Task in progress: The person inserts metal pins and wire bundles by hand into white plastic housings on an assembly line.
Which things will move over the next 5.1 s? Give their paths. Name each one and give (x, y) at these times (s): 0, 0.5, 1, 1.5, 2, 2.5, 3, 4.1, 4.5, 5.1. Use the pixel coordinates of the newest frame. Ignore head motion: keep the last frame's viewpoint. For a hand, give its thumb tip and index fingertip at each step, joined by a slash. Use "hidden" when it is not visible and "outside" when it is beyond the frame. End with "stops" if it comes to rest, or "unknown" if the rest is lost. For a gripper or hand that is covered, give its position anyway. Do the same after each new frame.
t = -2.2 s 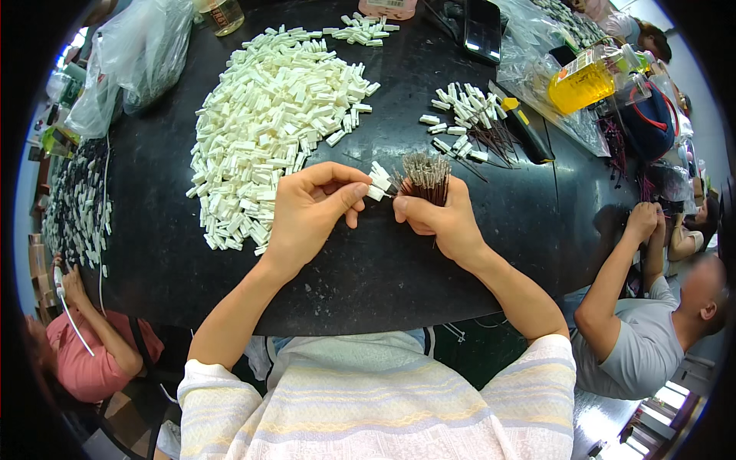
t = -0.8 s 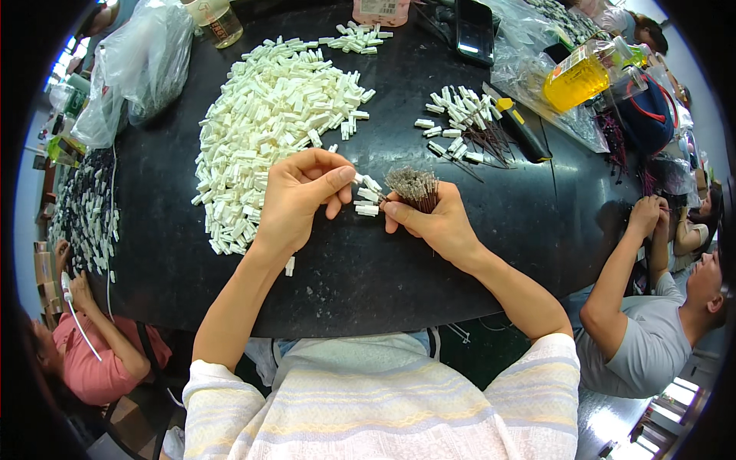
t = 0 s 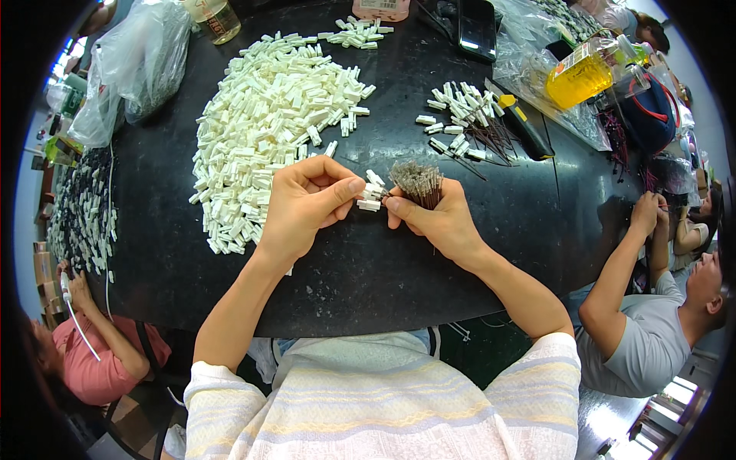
bundle of brown wires with metal pins: (419, 185) (418, 187) (416, 182) (414, 181) (419, 183) (439, 170) (424, 177) (427, 179) (430, 173) (422, 182)
white plastic housing: hidden hidden hidden (348, 152) (386, 151) (386, 151) (386, 151) (386, 151) (370, 165) (380, 201)
white plastic housing: hidden hidden hidden hidden hidden (388, 151) (362, 187) hidden hidden hidden
left hand: (362, 181)/(357, 187) (378, 193)/(374, 193) (333, 134)/(349, 123) (341, 157)/(353, 143) (363, 135)/(370, 124) (383, 148)/(380, 140) (347, 191)/(354, 179) (364, 159)/(372, 147) (364, 170)/(365, 162) (370, 204)/(373, 192)
right hand: (390, 202)/(390, 203) (391, 207)/(394, 204) (395, 195)/(390, 196) (394, 197)/(395, 196) (400, 204)/(396, 197) (413, 191)/(412, 185) (395, 204)/(398, 196) (401, 209)/(405, 202) (405, 199)/(408, 198) (396, 203)/(396, 199)

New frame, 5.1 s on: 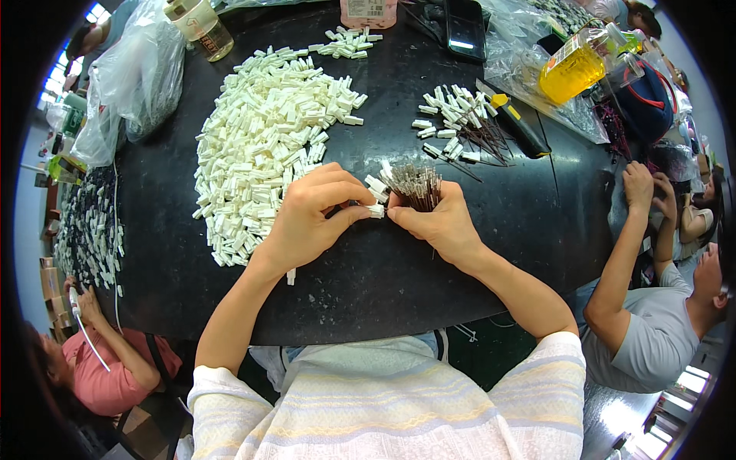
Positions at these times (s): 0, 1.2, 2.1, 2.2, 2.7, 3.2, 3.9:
white plastic housing: hidden (349, 187) (371, 202) hidden hidden hidden hidden
white plastic housing: hidden hidden hidden (333, 173) (333, 173) (354, 189) (371, 200)
left hand: (366, 212)/(368, 201) (346, 167)/(344, 174) (360, 181)/(356, 187) (339, 157)/(335, 157) (330, 164)/(325, 155) (357, 196)/(357, 182) (351, 202)/(359, 186)

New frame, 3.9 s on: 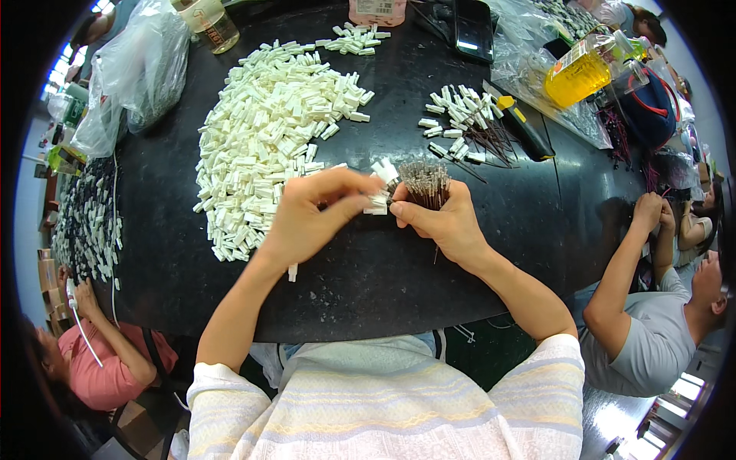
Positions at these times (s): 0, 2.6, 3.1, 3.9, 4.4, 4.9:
bundle of brown wires with metal pins: (425, 185) (420, 190) (427, 185) (507, 106) (581, 99) (423, 153)
left hand: (357, 199)/(366, 183) (369, 196)/(372, 190) (380, 195)/(382, 192) (356, 181)/(369, 171) (364, 166)/(384, 155) (367, 136)/(378, 158)
right hand: (397, 208)/(397, 203) (395, 206)/(393, 205) (399, 200)/(398, 201) (492, 107)/(496, 118) (559, 77)/(542, 87) (381, 145)/(373, 158)

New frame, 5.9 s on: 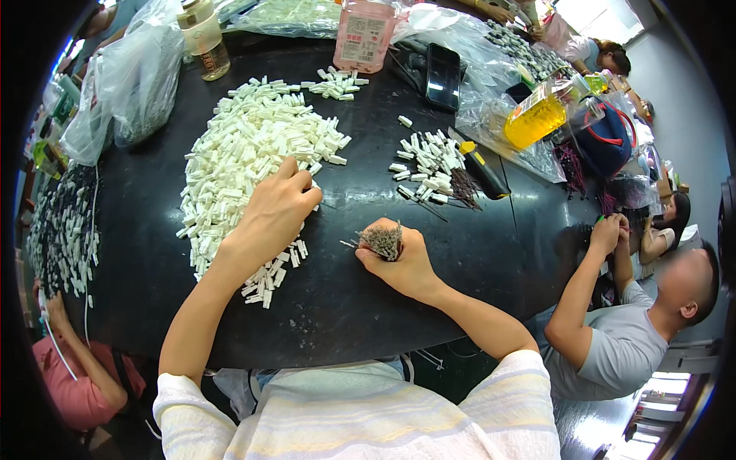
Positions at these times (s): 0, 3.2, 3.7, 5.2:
bundle of brown wires with metal pins: (383, 242) (469, 140) (502, 122) (425, 186)
right hand: (359, 251)/(367, 246) (448, 159)/(451, 154) (475, 130)/(481, 129) (388, 177)/(389, 184)

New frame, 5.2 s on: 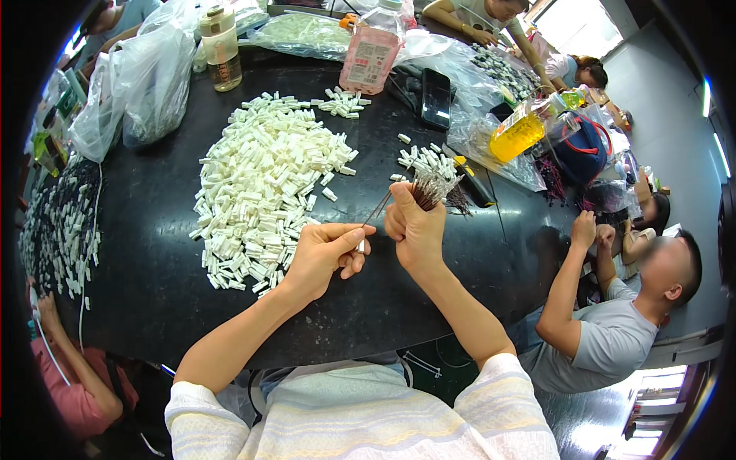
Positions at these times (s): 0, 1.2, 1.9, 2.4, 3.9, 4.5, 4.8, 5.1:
bundle of brown wires with metal pins: (428, 192) (420, 205) (471, 221) (492, 225) (394, 231) (394, 235) (392, 227) (397, 230)
white plastic housing: (361, 245) (348, 234) hidden hidden (350, 244) stops
left hand: (360, 231)/(372, 232) (347, 223)/(355, 219) (363, 232)/(366, 225) (370, 247)/(377, 240) (344, 230)/(345, 245) (348, 233)/(346, 245) (319, 199)/(331, 188) (347, 217)/(346, 212)
right hand: (397, 185)/(397, 192) (395, 193)/(380, 203) (485, 220)/(486, 220) (504, 227)/(511, 226) (369, 249)/(373, 245) (370, 249)/(372, 249) (375, 243)/(378, 239) (372, 244)/(374, 243)

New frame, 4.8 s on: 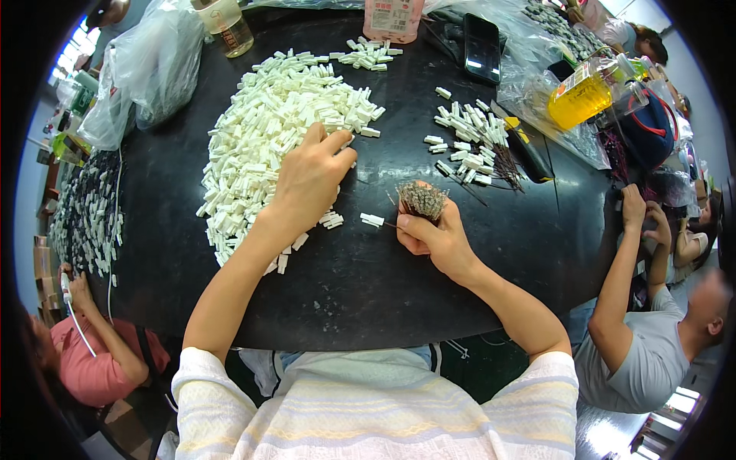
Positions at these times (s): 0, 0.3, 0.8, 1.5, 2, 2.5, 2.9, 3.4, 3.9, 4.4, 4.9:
white plastic housing: hidden (365, 181) (369, 203) (382, 216) (378, 201) (376, 212) (377, 216) (376, 215) (374, 215) (378, 212) hidden
white plastic housing: hidden hidden hidden hidden hidden (367, 200) (368, 202) (381, 220) (396, 189) (382, 202) hidden
white plastic housing: hidden hidden hidden hidden hidden hidden hidden hidden (339, 196) (361, 198) (363, 197)
left hand: (339, 165)/(352, 152) (366, 189)/(366, 182) (360, 190)/(360, 193) (373, 205)/(369, 211) (338, 167)/(332, 159) (362, 203)/(365, 193) (360, 205)/(366, 194) (372, 222)/(378, 211) (335, 197)/(342, 184) (360, 201)/(362, 191) (356, 196)/(359, 192)

